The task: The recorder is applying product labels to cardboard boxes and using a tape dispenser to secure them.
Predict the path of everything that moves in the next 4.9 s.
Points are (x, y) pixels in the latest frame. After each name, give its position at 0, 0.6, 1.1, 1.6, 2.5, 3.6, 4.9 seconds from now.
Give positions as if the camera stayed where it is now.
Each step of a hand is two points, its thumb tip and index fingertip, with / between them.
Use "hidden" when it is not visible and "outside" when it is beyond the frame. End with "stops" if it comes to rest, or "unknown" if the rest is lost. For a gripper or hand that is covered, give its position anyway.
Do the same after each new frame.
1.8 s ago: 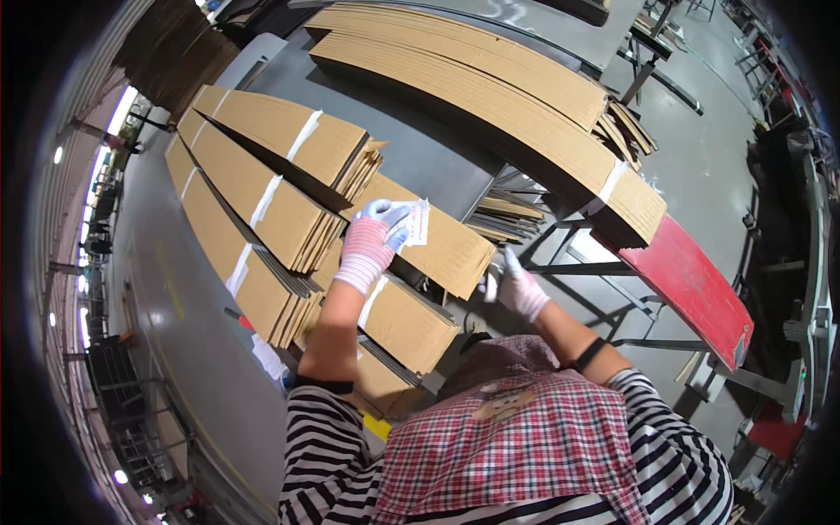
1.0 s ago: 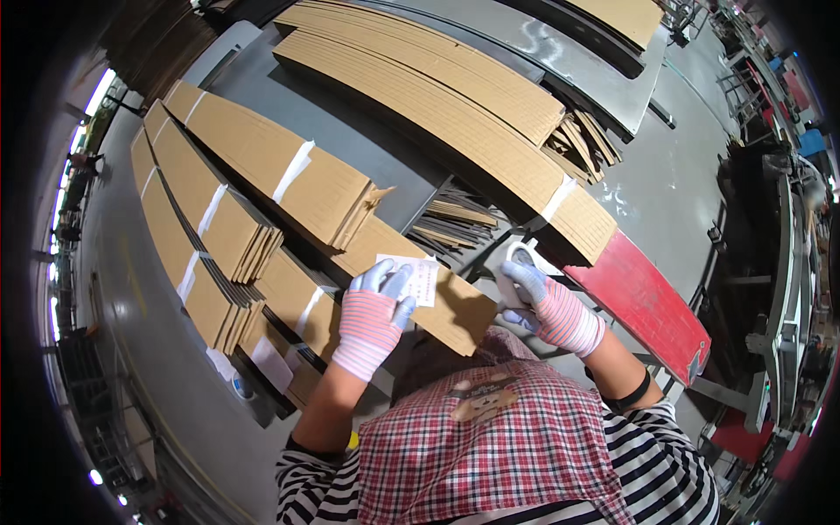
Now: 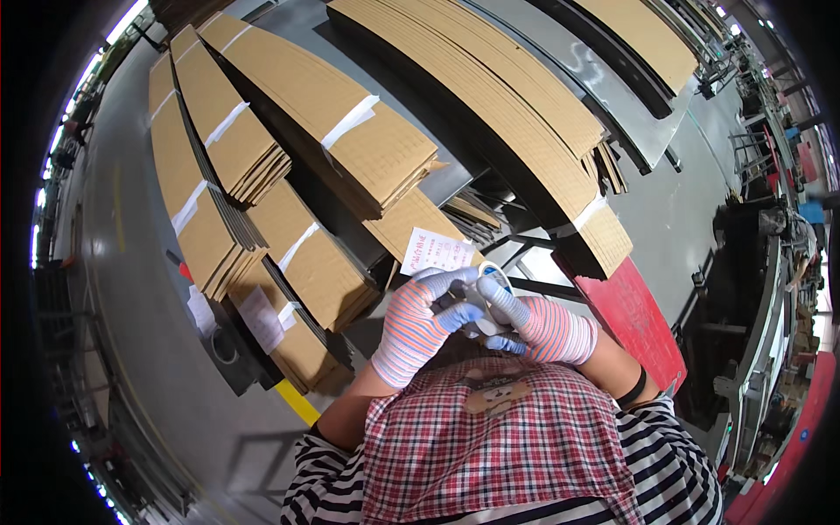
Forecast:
tape roll: (491, 289) (487, 210) (441, 273) (405, 322) (470, 230) (377, 265) (506, 327)
long cardboard bundle: (302, 249) (302, 249) (302, 249) (302, 249) (302, 249) (302, 236) (388, 269)
white printed label: (437, 253) (437, 253) (434, 255) (432, 256) (442, 255) (350, 164) (350, 164)
left hand: (473, 305)/(464, 274) (417, 303)/(418, 306) (431, 287)/(431, 273) (402, 308)/(424, 299) (458, 280)/(429, 240) (344, 298)/(314, 272) (217, 306)/(221, 301)
right hand: (497, 340)/(488, 272) (486, 231)/(487, 221) unknown

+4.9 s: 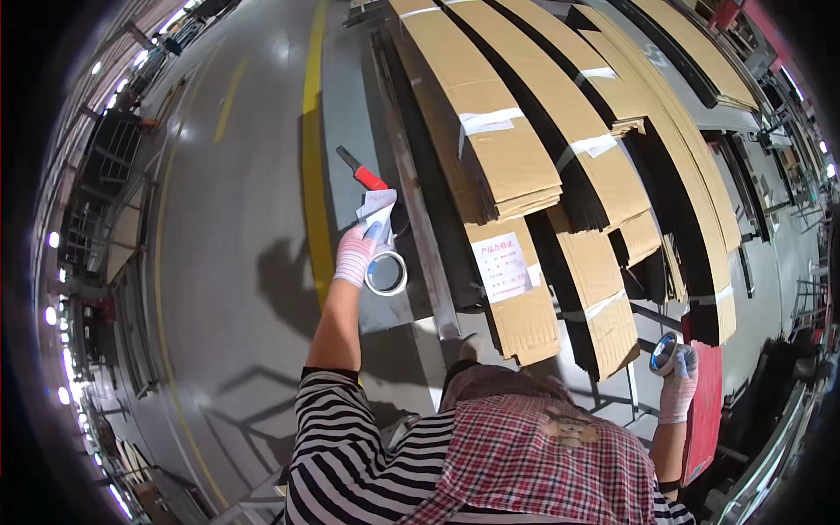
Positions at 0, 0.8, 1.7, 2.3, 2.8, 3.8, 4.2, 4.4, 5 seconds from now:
tape roll: (665, 353) (665, 326) (615, 295) (649, 313) (639, 292) (523, 365) (587, 320) (626, 304) (626, 359)
long cardboard bundle: (591, 276) (587, 264) (611, 273) (611, 273) (611, 273) (611, 273) (611, 273) (611, 273) (582, 273)
white printed label: (377, 210) (663, 281) (664, 298) (664, 298) (664, 298) (599, 304) (610, 294) (615, 301) (582, 200)
left hand: (382, 227)/(382, 225) (596, 322)/(592, 296) (582, 329)/(577, 299) (586, 344)/(572, 327) (568, 344)/(561, 347) (534, 342)/(549, 342) (589, 342)/(574, 305) (596, 339)/(581, 307) (561, 366)/(551, 344)
right hand: (682, 355)/(681, 347) (672, 324)/(665, 323) (612, 300)/(610, 296) (644, 351)/(640, 320) (635, 309)/(629, 294) (587, 360)/(603, 316) (619, 345)/(617, 317) (625, 319)/(621, 313) (619, 352)/(616, 353)

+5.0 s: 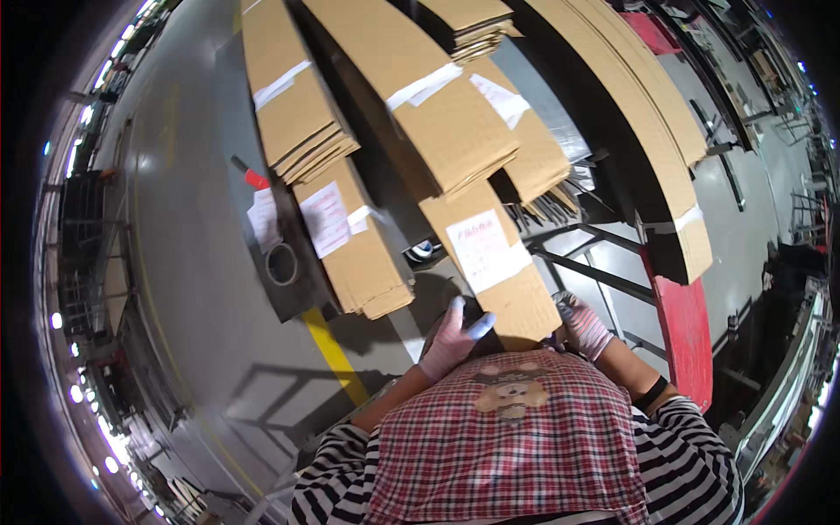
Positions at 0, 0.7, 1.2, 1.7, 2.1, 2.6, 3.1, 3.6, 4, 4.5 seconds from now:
tape roll: (564, 310) (425, 262) (508, 323) (430, 342) (400, 319) (408, 334) (417, 352) (475, 279) (519, 317) (420, 309)
long cardboard bundle: (470, 223) (446, 186) stops
long cardboard bundle: (344, 230) (345, 221) (413, 301) (416, 293) (416, 293) (416, 293) (416, 293) (416, 293) (416, 293) (342, 219)
white printed label: (325, 219) (325, 219) (402, 305) (403, 305) (403, 305) (406, 311) (414, 295) (416, 285) (410, 290) (410, 290)
left hand: (484, 326)/(471, 302) (347, 264)/(343, 244) (418, 338)/(399, 324) (410, 378)/(407, 376) (415, 327)/(421, 329) (468, 284)/(470, 283) (416, 351)/(419, 335) (437, 327)/(420, 287) (420, 329)/(407, 305) (353, 263)/(345, 239)
right hand: (554, 303)/(552, 303) (416, 269)/(420, 268) (503, 326)/(497, 312) (453, 373)/(422, 358) (443, 341)/(472, 292) (425, 364)/(435, 312) (431, 355)/(444, 306) (464, 301)/(466, 290) (515, 313)/(514, 313) (437, 289)/(435, 287)

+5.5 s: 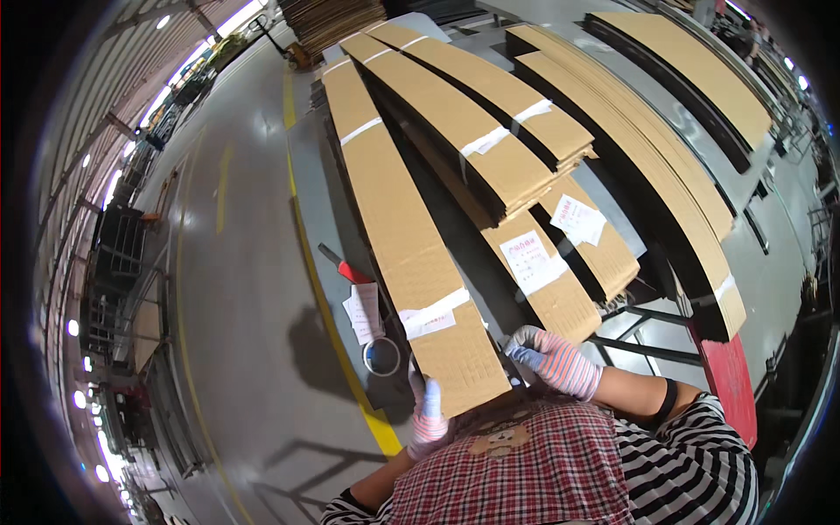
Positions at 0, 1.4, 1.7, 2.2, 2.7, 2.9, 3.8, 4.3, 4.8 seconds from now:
tape roll: (505, 349) (612, 324) (617, 151) (618, 179) (680, 296) (714, 294) (643, 390) (643, 367) (679, 389)
long cardboard bundle: (394, 223) (434, 186) (434, 186) (434, 186) (434, 186) (434, 249) (380, 201) stops
long cardboard bundle: (446, 112) (484, 194) (502, 200) (502, 200) (502, 200) (502, 200) (502, 200) (507, 210) (531, 251)
long cardboard bundle: (499, 89) (499, 89) (499, 89) (531, 114) (583, 201) (576, 187) stops
left hand: (441, 383)/(426, 358) (553, 354)/(538, 328) (558, 252)/(537, 220) (584, 229)/(574, 201) (647, 364)/(648, 351) (553, 436)/(565, 403) (514, 373)/(515, 360) (530, 324)/(559, 303) (575, 395)/(559, 367)
right hand: (513, 351)/(509, 354) (622, 341)/(617, 340) (611, 157)/(606, 161) (615, 179)/(609, 188) (682, 292)/(675, 296) (721, 286)/(714, 284) (630, 417)/(628, 410) (619, 391)/(619, 378) (678, 408)/(679, 399)

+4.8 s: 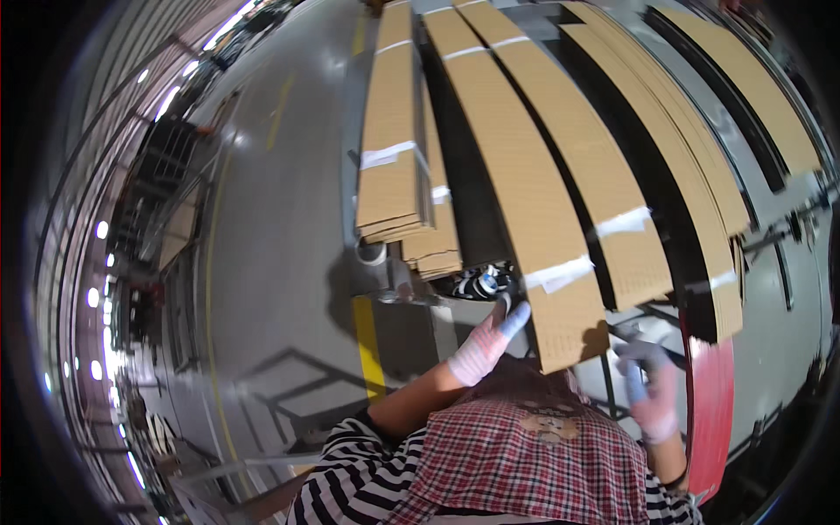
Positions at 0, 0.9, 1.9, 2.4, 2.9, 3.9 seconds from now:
tape roll: (637, 344) (605, 325) (673, 350) (616, 386) (596, 400) (620, 377)
long cardboard bundle: (518, 171) (503, 140) stops
white printed label: hidden (381, 210) (550, 256) stops
white printed label: hidden hidden hidden (380, 217) (394, 210) (592, 190)
left hand: (521, 308)/(519, 285) (374, 195)/(371, 190) (523, 243)/(504, 202) (373, 217)/(368, 196) (379, 208)/(381, 188) (593, 160)/(593, 154)
right hand: (632, 367)/(633, 355) (632, 340)/(648, 315) (689, 357)/(694, 335) (637, 376)/(636, 367) (611, 384)/(622, 371) (617, 372)/(618, 365)

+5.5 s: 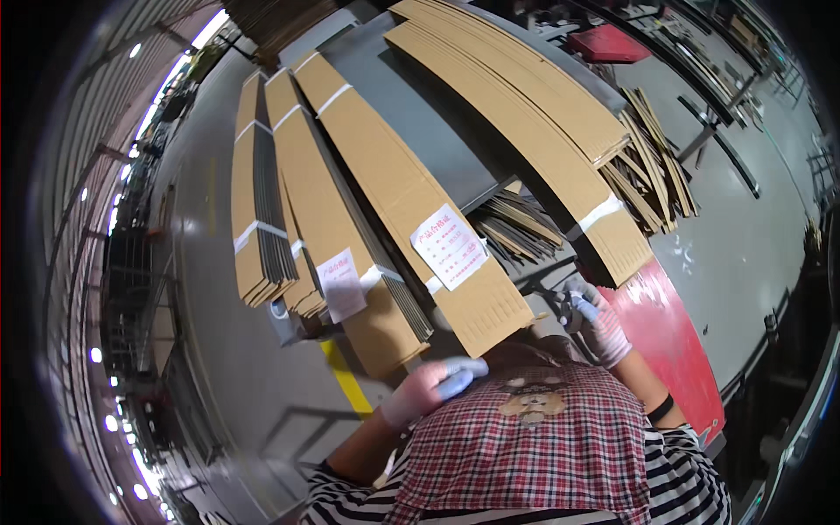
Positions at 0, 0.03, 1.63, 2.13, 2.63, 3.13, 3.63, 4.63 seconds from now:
tape roll: (568, 302) (573, 302) (442, 301) (436, 322) (431, 339) (461, 269) (535, 230) (396, 268)
white printed label: (449, 247) (449, 247) (449, 247) (457, 245) (463, 240) (445, 233) (457, 235) (382, 149)
left hand: (468, 383)/(473, 364) (462, 370)/(463, 355) (461, 304)/(455, 310) (500, 272)/(515, 265) (429, 329)/(446, 325) (470, 301)/(450, 275) (468, 291)/(455, 255) (337, 310)/(336, 294)
right hand: (575, 301)/(568, 287) (578, 305)/(572, 284) (511, 255)/(520, 224) (466, 325)/(468, 260) (472, 323)/(470, 257) (485, 281)/(478, 259) (531, 245)/(529, 239) (408, 273)/(406, 271)

